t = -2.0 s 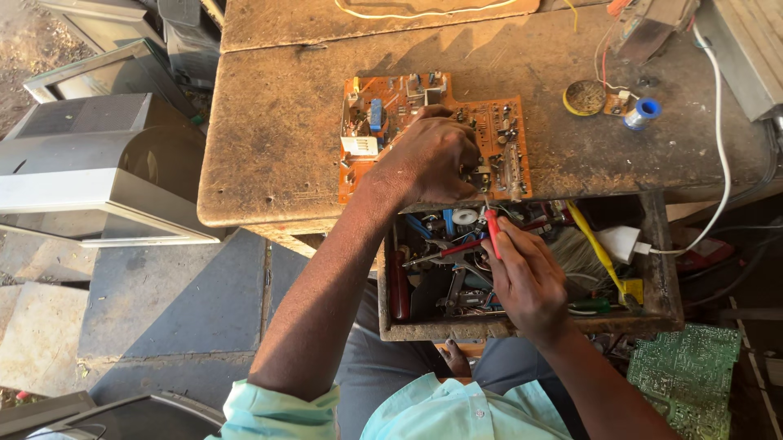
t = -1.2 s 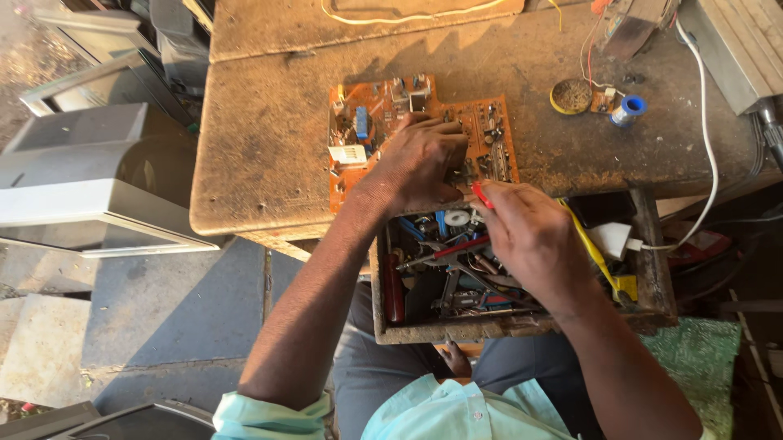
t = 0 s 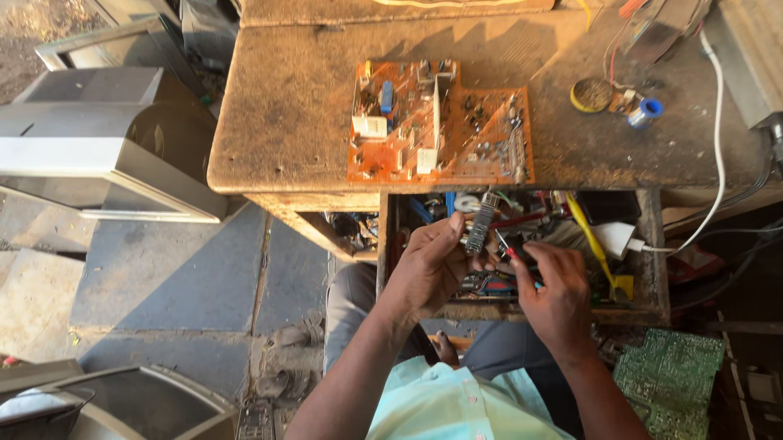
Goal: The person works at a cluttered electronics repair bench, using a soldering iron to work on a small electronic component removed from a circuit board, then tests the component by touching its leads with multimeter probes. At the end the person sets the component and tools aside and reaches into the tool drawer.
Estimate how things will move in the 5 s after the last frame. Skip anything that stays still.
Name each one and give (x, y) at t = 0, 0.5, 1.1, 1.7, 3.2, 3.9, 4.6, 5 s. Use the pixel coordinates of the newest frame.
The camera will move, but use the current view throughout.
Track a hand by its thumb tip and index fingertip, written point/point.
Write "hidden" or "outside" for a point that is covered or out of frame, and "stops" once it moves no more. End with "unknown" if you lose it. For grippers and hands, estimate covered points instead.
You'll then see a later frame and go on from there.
small red-handled screwdriver: (510, 253) (497, 275) stops
black RCA socket block: (481, 225) (487, 256) (500, 275) (437, 255) (396, 259) (407, 249) (445, 251) (436, 253)
wide flat dusting brush: (570, 242) (570, 242) (570, 242) (570, 242) (560, 252) (533, 224) (519, 269) (474, 252)
left hand: (452, 219)/(488, 224) (463, 230)/(496, 244) (482, 260)/(504, 252) (407, 250)/(439, 236) (376, 267)/(397, 236) (392, 257)/(410, 227) (420, 243)/(449, 222) (413, 242)/(446, 227)
right hand: (515, 263)/(526, 248) (511, 272)/(529, 244) (517, 288)/(526, 269) (595, 262)/(615, 244) (556, 274)/(525, 256) (560, 239)/(566, 221) (534, 281)/(540, 260) (517, 275)/(499, 252)

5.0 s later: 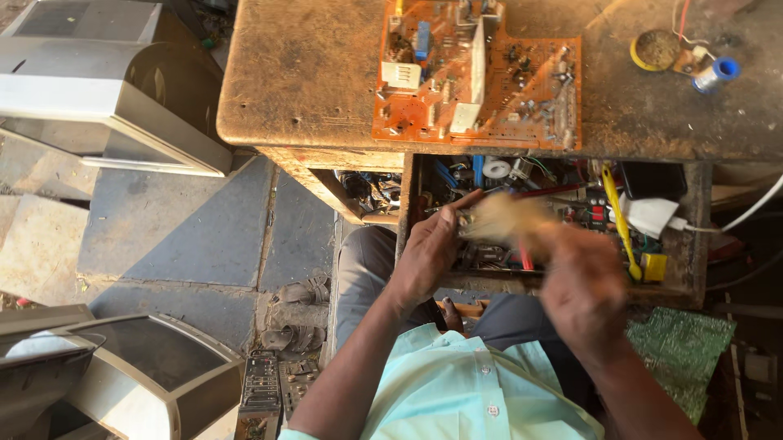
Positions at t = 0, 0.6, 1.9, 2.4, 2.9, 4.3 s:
black RCA socket block: (466, 221) hidden (473, 214) (475, 230) (467, 206) (465, 127)
wide flat dusting brush: (516, 222) (505, 239) (565, 225) (511, 241) (594, 230) (553, 227)
left hand: (444, 207)/(478, 193) (449, 213)/(477, 193) (442, 197)/(486, 186) (452, 203)/(493, 194) (429, 190)/(476, 186) (439, 115)/(456, 109)
right hand: (560, 252)/(546, 224) (551, 264)/(554, 245) (571, 262)/(589, 243) (554, 273)/(570, 257) (594, 252)/(610, 240) (531, 267)/(556, 235)

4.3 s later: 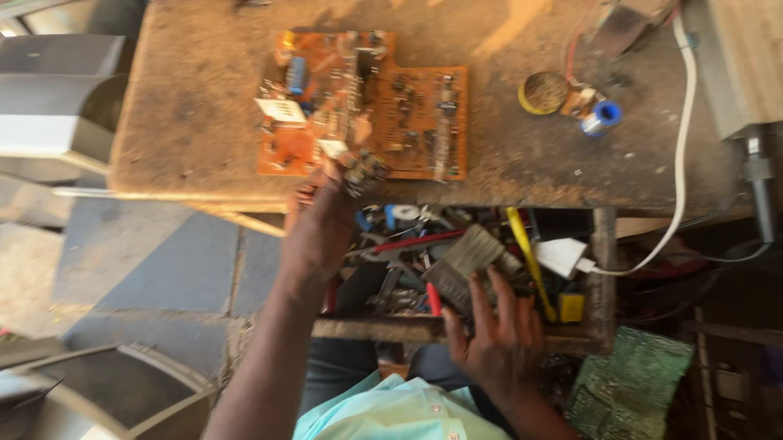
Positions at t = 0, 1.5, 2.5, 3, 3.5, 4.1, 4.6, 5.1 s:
black RCA socket block: (363, 172) (510, 72) (495, 134) (512, 148) (527, 151) (516, 142) (527, 136) (530, 142)
round yellow flux tin: (543, 93) (544, 104) (507, 132) (490, 145) (496, 149) (490, 147) (493, 149) (475, 128)
left hand: (332, 164)/(355, 154) (506, 98)/(541, 51) (495, 164)/(517, 111) (482, 168)/(527, 104) (485, 185)/(531, 94) (488, 182)/(530, 74) (486, 182)/(529, 73) (494, 158)/(542, 84)
right hand: (449, 309)/(476, 275) (523, 130)/(558, 71) (493, 162)/(511, 116) (507, 174)/(525, 136) (529, 172)/(549, 136) (512, 163)/(527, 131) (516, 156)/(531, 127) (545, 169)/(573, 120)

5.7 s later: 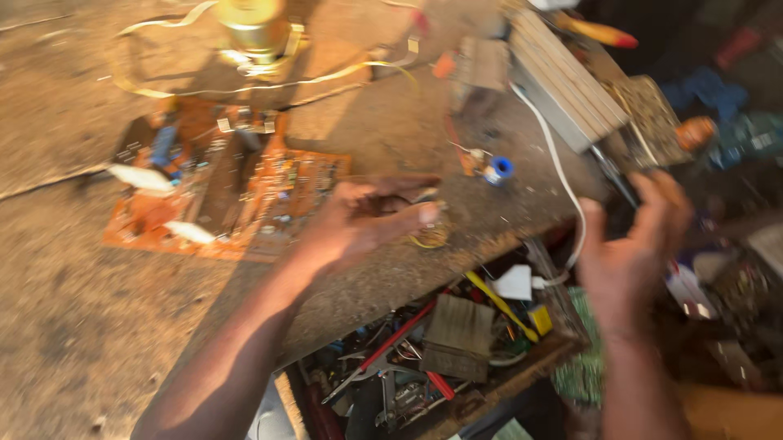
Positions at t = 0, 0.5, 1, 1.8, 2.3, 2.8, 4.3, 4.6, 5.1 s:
black RCA socket block: (428, 205) (429, 199) (429, 223) (439, 225) (442, 229) stops
black-handled soldering iron: (612, 174) (634, 175) (691, 257) (593, 272) (585, 271) stops
left hand: (430, 218)/(433, 186) (436, 188)/(422, 205) (441, 215)/(409, 228) (443, 228)/(453, 202) (444, 238)/(455, 209) (446, 243)/(455, 211) (446, 237)/(457, 215) (447, 237)/(457, 214) (446, 229)/(462, 209)
right hand: (588, 209)/(633, 182) (645, 201)/(659, 193) (716, 283)/(702, 269) (623, 288)/(624, 274) (613, 286)/(616, 266) (605, 283)/(611, 263) (614, 286)/(617, 266) (609, 284)/(609, 269) (615, 284)/(614, 268)

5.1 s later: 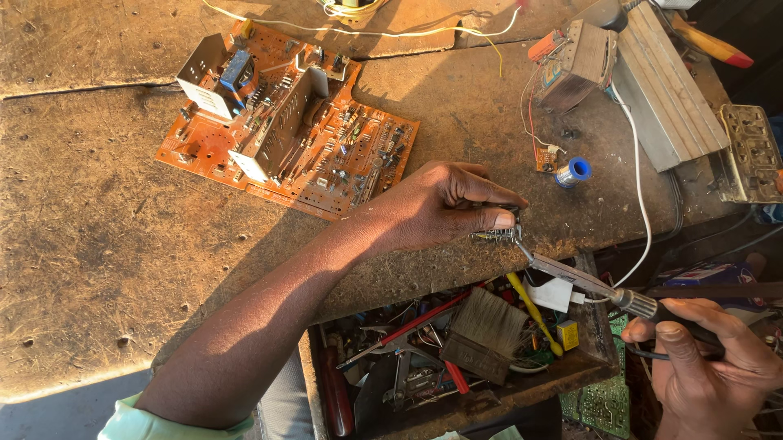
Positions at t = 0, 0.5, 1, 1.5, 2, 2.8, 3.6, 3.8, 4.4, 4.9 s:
black-handled soldering iron: (636, 303) (631, 302) (629, 301) (632, 304) (625, 302) stops
left hand: (508, 227)/(526, 210) (507, 229)/(524, 212) (506, 232)/(521, 216) (510, 222)/(525, 209) (509, 227)/(524, 213) (512, 228)/(525, 213) (513, 239)/(529, 226) (512, 243)/(528, 230) (515, 232)/(531, 219) (514, 237)/(532, 223)
right hand: (668, 324)/(671, 307) (659, 321)/(666, 306) (662, 320)/(663, 304) (665, 324)/(667, 309) (652, 323)/(658, 308) (648, 323)/(649, 311) (649, 320)/(650, 298) stops

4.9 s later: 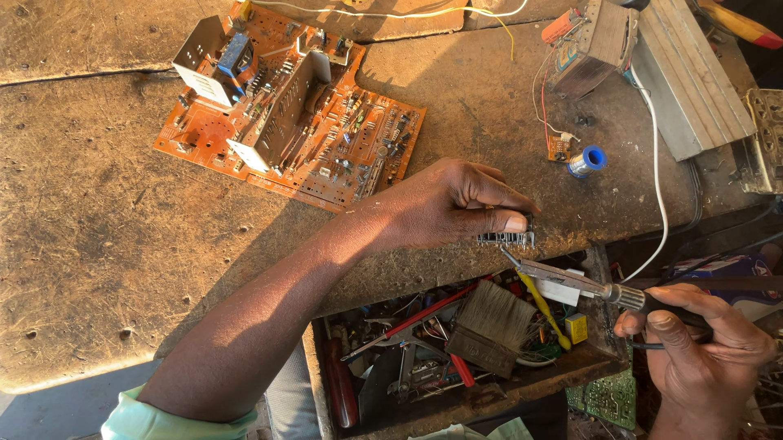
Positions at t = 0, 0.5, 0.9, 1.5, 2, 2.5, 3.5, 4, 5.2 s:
black RCA socket block: (505, 236) (503, 240) (506, 234) (503, 237) (501, 238) (504, 231) (500, 228) (498, 224) (477, 219)
black-handled soldering iron: (628, 297) (623, 296) (630, 300) (623, 296) (619, 293) (617, 294) (614, 294) (609, 292) (586, 318)
left hand: (518, 231)/(537, 216) (520, 237)/(535, 221) (521, 227)/(536, 211) (520, 232)/(533, 215) (517, 236)/(527, 219) (519, 222)/(522, 211) (518, 218)/(521, 209) (516, 208)/(517, 200) (500, 186)/(480, 191)
right hand: (657, 314)/(659, 296) (655, 314)/(653, 289) (663, 319)/(661, 301) (653, 313)/(654, 292) (653, 308)/(650, 288) (651, 310)/(649, 293) (647, 308)/(642, 291) (643, 310)/(644, 293) (597, 375)/(601, 343)

